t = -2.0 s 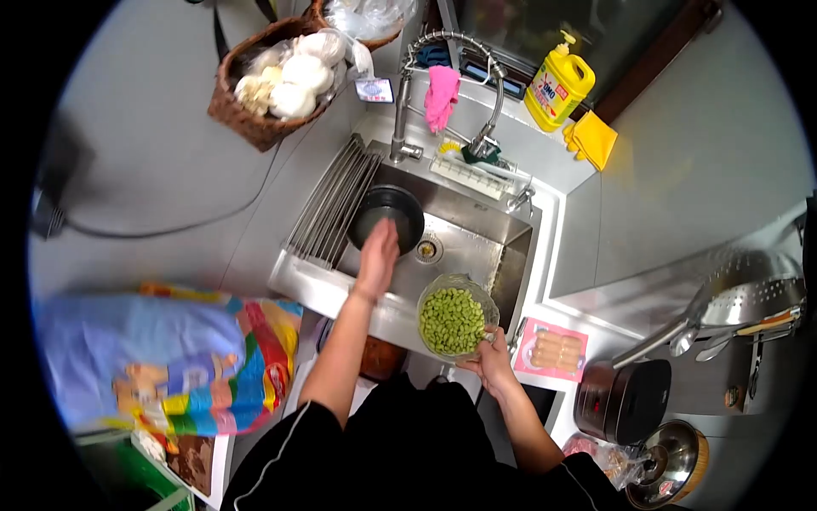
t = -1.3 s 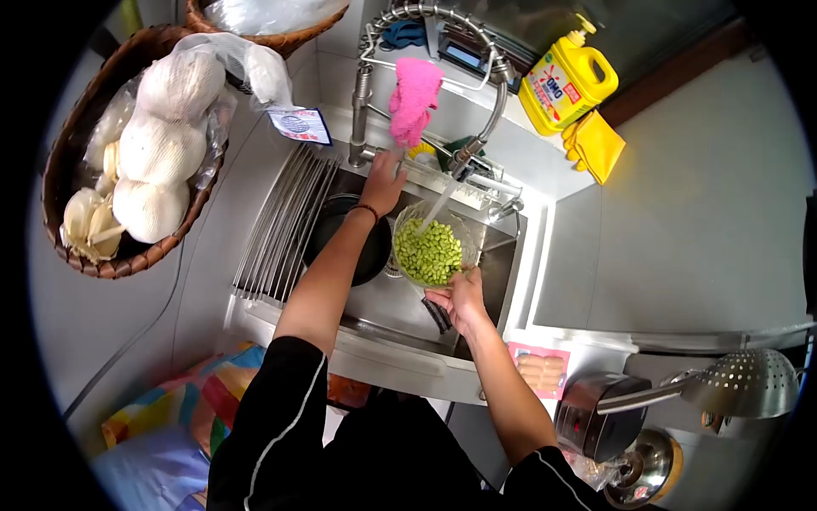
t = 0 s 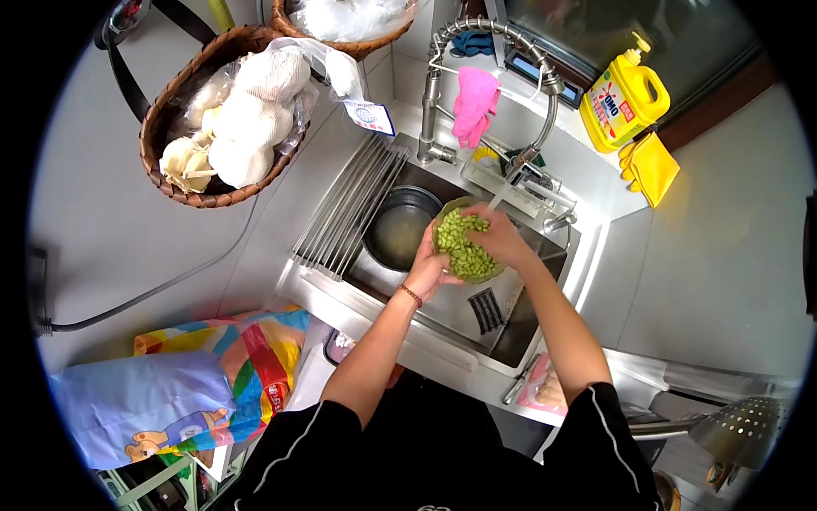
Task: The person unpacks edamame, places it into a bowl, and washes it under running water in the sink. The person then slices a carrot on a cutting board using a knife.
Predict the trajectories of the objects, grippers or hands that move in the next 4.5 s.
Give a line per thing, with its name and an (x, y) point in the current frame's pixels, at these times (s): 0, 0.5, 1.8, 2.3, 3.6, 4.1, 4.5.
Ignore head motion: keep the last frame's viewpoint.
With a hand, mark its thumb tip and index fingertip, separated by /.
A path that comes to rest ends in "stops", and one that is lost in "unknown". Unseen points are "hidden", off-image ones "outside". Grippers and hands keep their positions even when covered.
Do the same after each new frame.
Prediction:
glass bowl of edamame: (468, 240) (476, 246) (449, 274) (429, 292) stops
left hand: (452, 262)/(444, 215) (455, 268)/(451, 220) (432, 301)/(423, 249) (411, 321)/(399, 266) stops
right hand: (463, 244)/(463, 213) (469, 263)/(454, 237) (446, 281)/(451, 249) (411, 301)/(424, 264) stops

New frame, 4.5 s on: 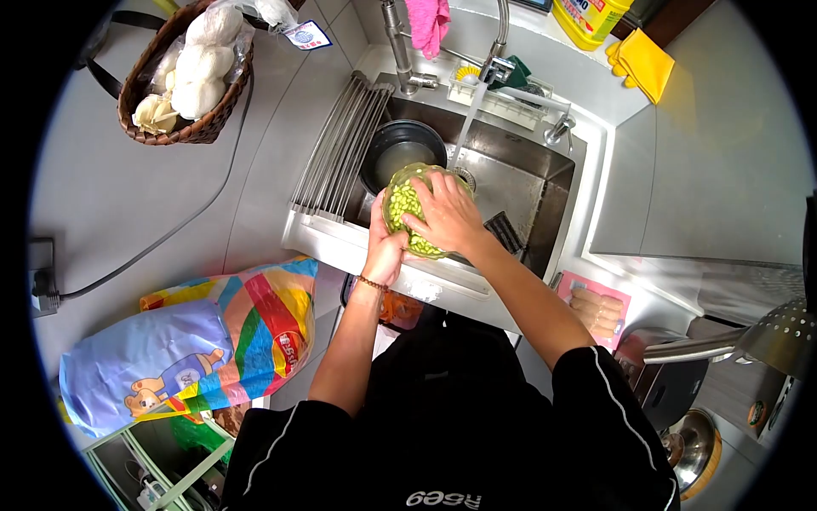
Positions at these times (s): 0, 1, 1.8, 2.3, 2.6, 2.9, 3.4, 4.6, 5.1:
left hand: (406, 237)/(391, 186) (408, 232)/(396, 181) (403, 232)/(394, 181) (407, 225)/(400, 178) (410, 222)/(403, 175) (418, 214)/(410, 171) (426, 208)/(420, 165) (420, 213)/(421, 169) (414, 215)/(415, 171)
right hand: (406, 217)/(417, 180) (405, 211)/(418, 173) (402, 212)/(417, 179) (405, 209)/(424, 176) (411, 205)/(429, 173) (414, 201)/(434, 171) stops

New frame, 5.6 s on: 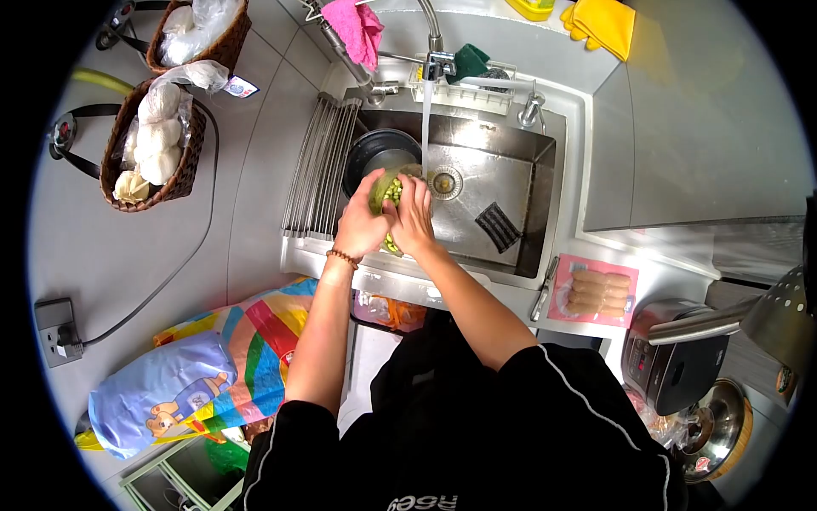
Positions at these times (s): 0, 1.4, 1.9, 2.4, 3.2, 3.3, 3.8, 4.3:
glass bowl of edamame: (396, 208) (416, 212) (424, 215) (429, 210) (425, 210) (423, 211) (448, 223) (404, 279)
left hand: (392, 206)/(382, 177) (411, 211)/(406, 174) (425, 213)/(420, 179) (429, 210)/(430, 170) (416, 213)/(416, 172) (402, 227)/(399, 181) (429, 254)/(420, 195) (389, 307)/(383, 255)
right hand: (382, 202)/(403, 173) (403, 203)/(422, 180) (418, 207)/(439, 183) (422, 200)/(443, 178) (414, 202)/(435, 177) (409, 206)/(426, 179) (432, 181)/(428, 179) (445, 139)/(436, 143)

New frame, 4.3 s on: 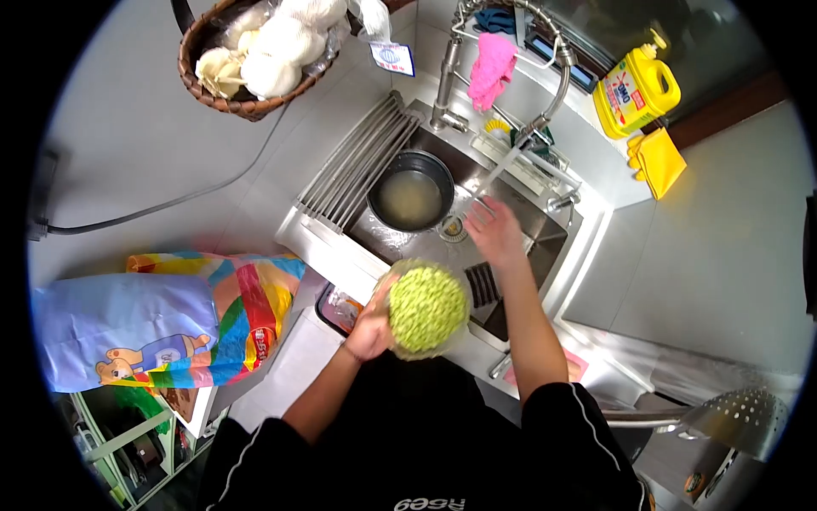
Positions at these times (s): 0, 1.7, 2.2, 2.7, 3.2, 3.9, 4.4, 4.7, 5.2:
glass bowl of edamame: (425, 309) (278, 392) (278, 435) (460, 494) (519, 484) (519, 486) hidden hidden hidden
carrot: hidden (172, 308) (172, 308) (172, 308) (172, 308) (172, 308) (172, 308) (172, 308) (164, 293)
left hand: (393, 327)/(400, 276) (284, 405)/(268, 363) (258, 431)/(260, 386) (394, 475)/(406, 449) (265, 443)/(265, 442) (275, 468)/(281, 470) (167, 369)/(168, 365) (174, 337)/(169, 329) (181, 306)/(168, 296)
right hand: (499, 200)/(489, 199) (533, 240)/(534, 236) (323, 427)/(315, 408) (447, 501)/(459, 488) (503, 486)/(504, 477) (492, 473)/(486, 469) (280, 414)/(287, 415) (251, 385)/(254, 385) (268, 371)/(268, 370)

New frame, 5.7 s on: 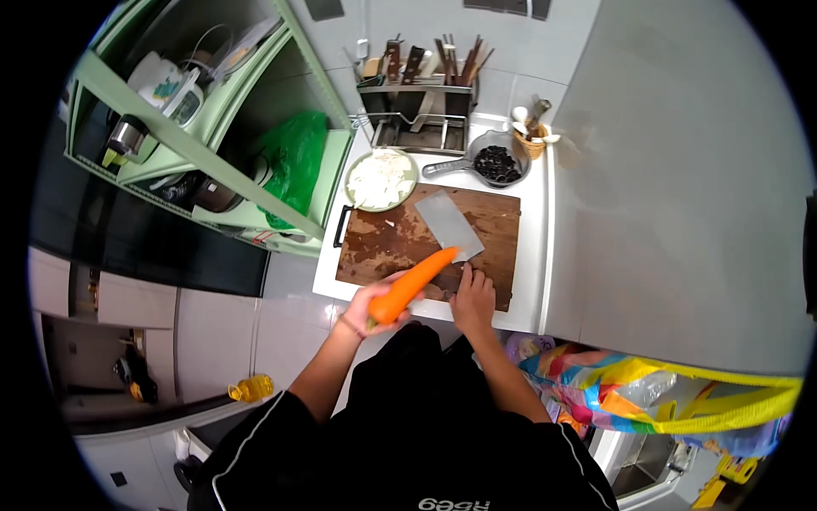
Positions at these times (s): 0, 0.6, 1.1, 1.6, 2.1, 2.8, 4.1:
carrot: (411, 285) (300, 290) (302, 249) (316, 243) (336, 244) (313, 248) (337, 249)
cleaver with wooden handle: (451, 227) (380, 257) (418, 256) (469, 255) (493, 241) (507, 241) (518, 247)
left hand: (387, 288)/(416, 271) (291, 306)/(311, 280) (292, 264)/(313, 256) (305, 253)/(330, 246) (327, 256)/(347, 247) (302, 258)/(330, 251) (338, 263)/(346, 250)
right hand: (459, 289)/(470, 263) (402, 289)/(409, 286) (429, 300)/(438, 303) (473, 303)/(478, 310) (493, 279)/(499, 292) (506, 284)/(511, 296) (505, 292)/(512, 298)

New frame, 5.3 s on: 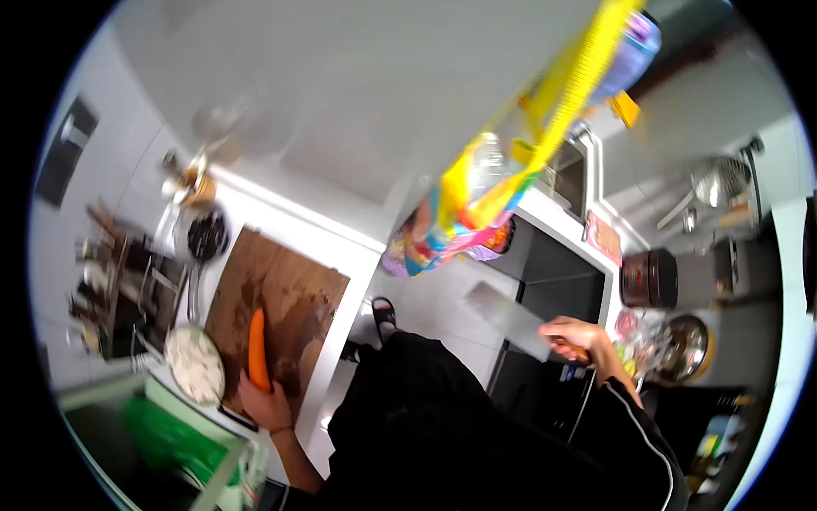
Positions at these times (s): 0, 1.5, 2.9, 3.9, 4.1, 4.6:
cleaver with wooden handle: (509, 321) (535, 94) (561, 131) (535, 94) (554, 126) hidden
left hand: (271, 383)/(242, 369) (445, 358)/(423, 369) (424, 388)/(430, 393) (455, 393)/(462, 400) (426, 391)/(438, 388) (369, 428)/(364, 428)
right hand: (539, 328)/(558, 344) (539, 107)/(539, 110) (588, 161)/(579, 144) (541, 112)/(536, 108) (568, 143)/(569, 133) (607, 212)/(609, 204)

